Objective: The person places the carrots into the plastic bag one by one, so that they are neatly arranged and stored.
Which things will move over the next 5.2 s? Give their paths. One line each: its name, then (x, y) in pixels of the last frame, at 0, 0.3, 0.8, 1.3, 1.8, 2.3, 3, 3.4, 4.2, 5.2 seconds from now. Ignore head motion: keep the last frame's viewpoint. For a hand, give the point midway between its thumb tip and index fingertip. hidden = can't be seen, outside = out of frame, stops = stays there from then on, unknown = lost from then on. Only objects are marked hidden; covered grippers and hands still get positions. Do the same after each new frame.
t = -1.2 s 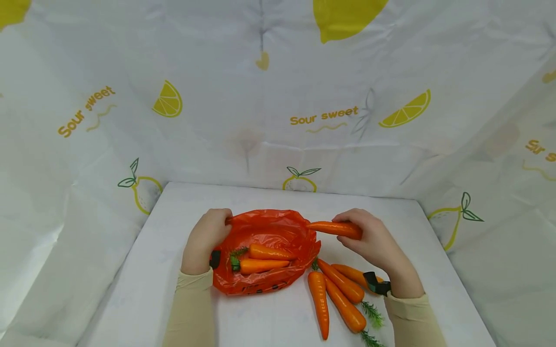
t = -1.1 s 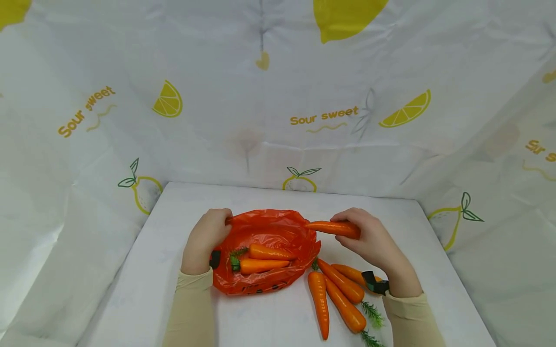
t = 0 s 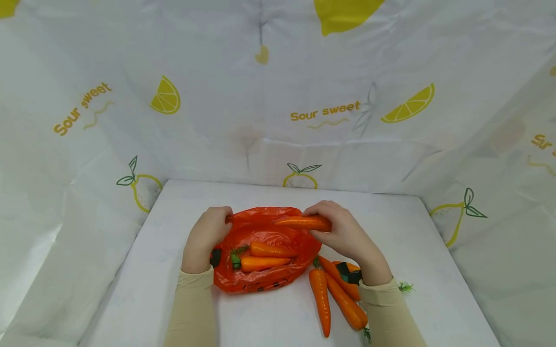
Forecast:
orange toy carrot: (306, 223) (299, 224) (284, 229) (275, 235) (268, 242) (263, 247) (259, 251) (257, 254) (258, 256) (263, 260)
right hand: (312, 226) (306, 227) (292, 232) (284, 238) (278, 244) (271, 249) (267, 254) (267, 257) (266, 259) (273, 248)

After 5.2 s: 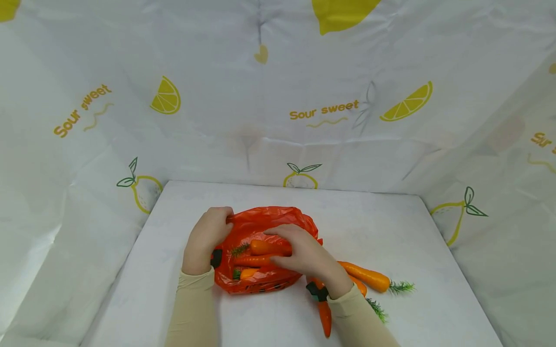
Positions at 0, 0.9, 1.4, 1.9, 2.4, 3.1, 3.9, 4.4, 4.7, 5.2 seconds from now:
light orange toy carrot: (366, 277) (366, 277) (366, 277) (366, 277) (366, 277) (366, 277) (356, 267) stops
right hand: (273, 248) (310, 240) (331, 244) (351, 250) (358, 254) (357, 259) (355, 266) (354, 268) (354, 267) (355, 263)

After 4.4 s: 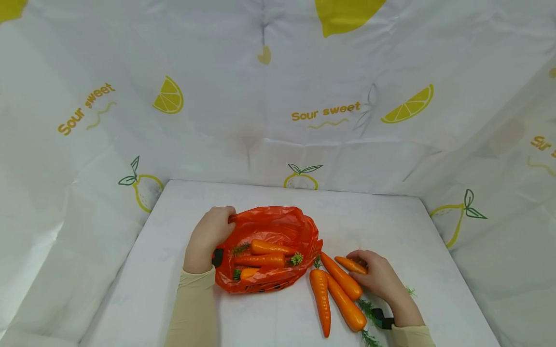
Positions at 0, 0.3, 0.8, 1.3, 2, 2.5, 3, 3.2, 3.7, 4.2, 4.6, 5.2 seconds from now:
light orange toy carrot: (356, 267) (357, 267) (357, 263) (359, 254) (358, 244) (347, 237) (326, 229) (318, 228) (305, 228) (289, 231) (281, 234) (272, 241)
right hand: (354, 268) (354, 268) (355, 264) (357, 256) (355, 245) (345, 239) (325, 232) (317, 230) (304, 230) (287, 233) (279, 237) (271, 244)

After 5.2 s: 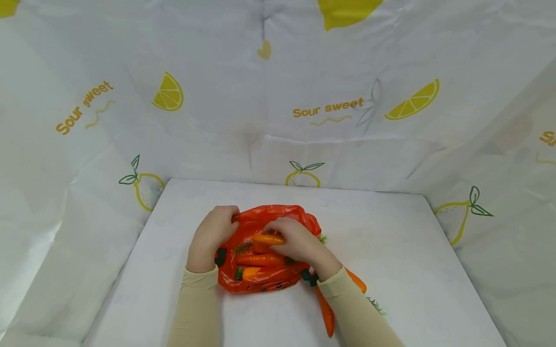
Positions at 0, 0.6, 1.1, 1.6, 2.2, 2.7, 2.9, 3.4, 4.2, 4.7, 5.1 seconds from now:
light orange toy carrot: (274, 240) (270, 244) (269, 243) (272, 242) (286, 238) stops
right hand: (273, 243) (269, 246) (269, 246) (276, 242) (286, 244) (296, 242) (302, 241) (318, 241) (326, 251) (326, 258) (330, 262)

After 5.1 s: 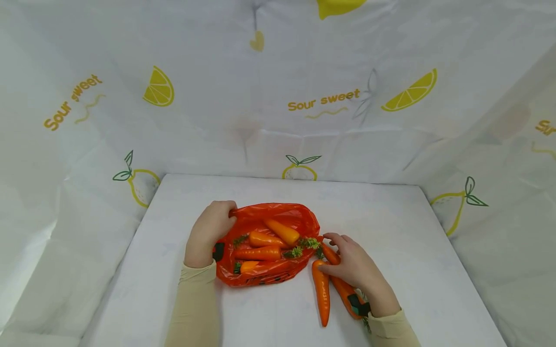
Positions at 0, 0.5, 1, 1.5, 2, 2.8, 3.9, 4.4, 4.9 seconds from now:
orange toy carrot: (332, 256) (332, 256) (342, 265) (342, 265) (342, 265) (350, 252) (334, 227) (316, 220) (295, 222)
right hand: (327, 254) (338, 261) (341, 268) (342, 268) (344, 267) (354, 256) (339, 231) (323, 226) (303, 227)

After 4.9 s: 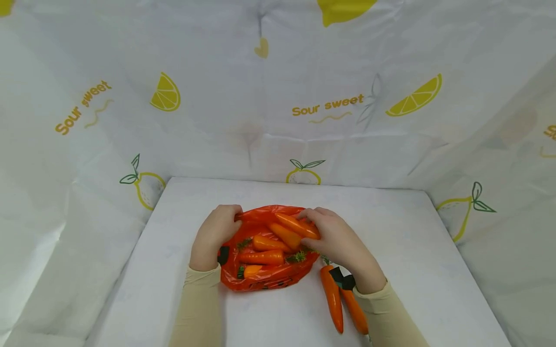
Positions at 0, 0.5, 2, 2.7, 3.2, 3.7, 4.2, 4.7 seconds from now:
orange toy carrot: (299, 227) (288, 229) (270, 238) (270, 239) (271, 239) stops
right hand: (307, 231) (296, 233) (276, 241) (273, 242) (272, 242) (279, 236) (293, 232) (307, 232)

